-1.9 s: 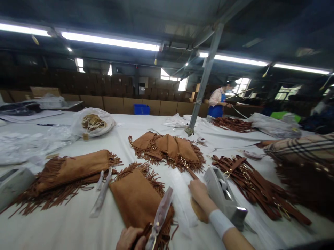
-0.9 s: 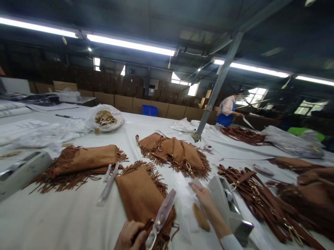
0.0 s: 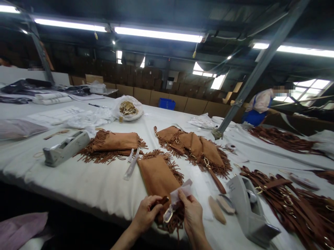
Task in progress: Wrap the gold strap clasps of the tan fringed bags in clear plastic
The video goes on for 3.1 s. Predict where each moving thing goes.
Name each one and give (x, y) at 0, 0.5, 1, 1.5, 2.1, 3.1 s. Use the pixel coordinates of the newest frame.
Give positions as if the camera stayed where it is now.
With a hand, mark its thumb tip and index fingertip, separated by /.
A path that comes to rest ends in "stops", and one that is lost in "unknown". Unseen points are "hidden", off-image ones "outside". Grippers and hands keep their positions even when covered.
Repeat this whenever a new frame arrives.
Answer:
translucent plastic wrapping strip: (181, 192) (177, 193) (171, 196) (170, 198) (170, 192) (170, 204)
left hand: (161, 204)/(163, 201) (161, 202)/(164, 203) (161, 203)/(163, 206) (157, 214)/(160, 206) (163, 199)/(164, 199) (160, 207)/(162, 214)
right hand: (179, 190)/(180, 189) (176, 189)/(176, 191) (170, 192)/(169, 194) (166, 198)/(168, 193) (167, 195)/(170, 186) (165, 204)/(167, 193)

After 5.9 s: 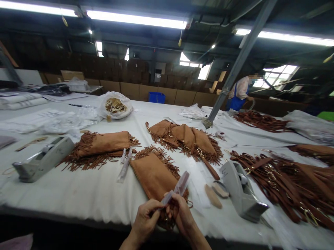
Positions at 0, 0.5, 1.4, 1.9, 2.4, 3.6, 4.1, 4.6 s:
translucent plastic wrapping strip: (167, 199) (167, 200) hidden hidden hidden (166, 193) (164, 191) (160, 192)
small piece of clear tape: hidden hidden hidden (267, 219) (269, 245) (159, 202) (159, 201) hidden
left hand: (160, 208)/(166, 210) (161, 204)/(157, 204) unknown
right hand: (170, 192)/(164, 197) (163, 199)/(165, 199) (260, 196)/(258, 207) (271, 214)/(267, 216) (267, 235)/(265, 242) (158, 199)/(162, 209) (159, 200)/(161, 208) (168, 197)/(167, 190)

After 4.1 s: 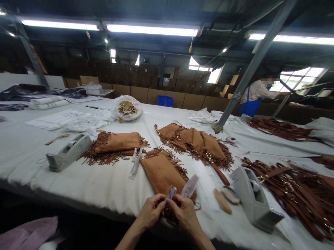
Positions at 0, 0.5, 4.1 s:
tan fringed bag with wrist strap: (163, 175) (163, 177) (120, 136)
translucent plastic wrapping strip: (172, 192) (167, 192) (124, 126)
left hand: (168, 200)/(170, 203) (165, 198)/(166, 201) (119, 180)/(117, 181)
right hand: (168, 198)/(171, 206) (178, 195)/(176, 190) unknown

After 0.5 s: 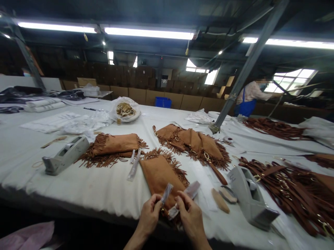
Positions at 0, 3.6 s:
tan fringed bag with wrist strap: (162, 178) (118, 138)
translucent plastic wrapping strip: (166, 194) (122, 128)
left hand: (164, 199)/(165, 202) (118, 182)/(116, 183)

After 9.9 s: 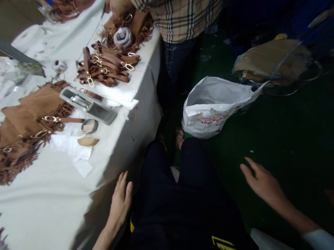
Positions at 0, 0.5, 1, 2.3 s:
left hand: (133, 186)/(132, 172) (137, 182)/(140, 172) (129, 207)/(134, 200) (195, 136)/(195, 134)
right hand: (235, 168)/(238, 161) (209, 170)/(206, 162) (142, 236)/(136, 223) (209, 124)/(206, 131)

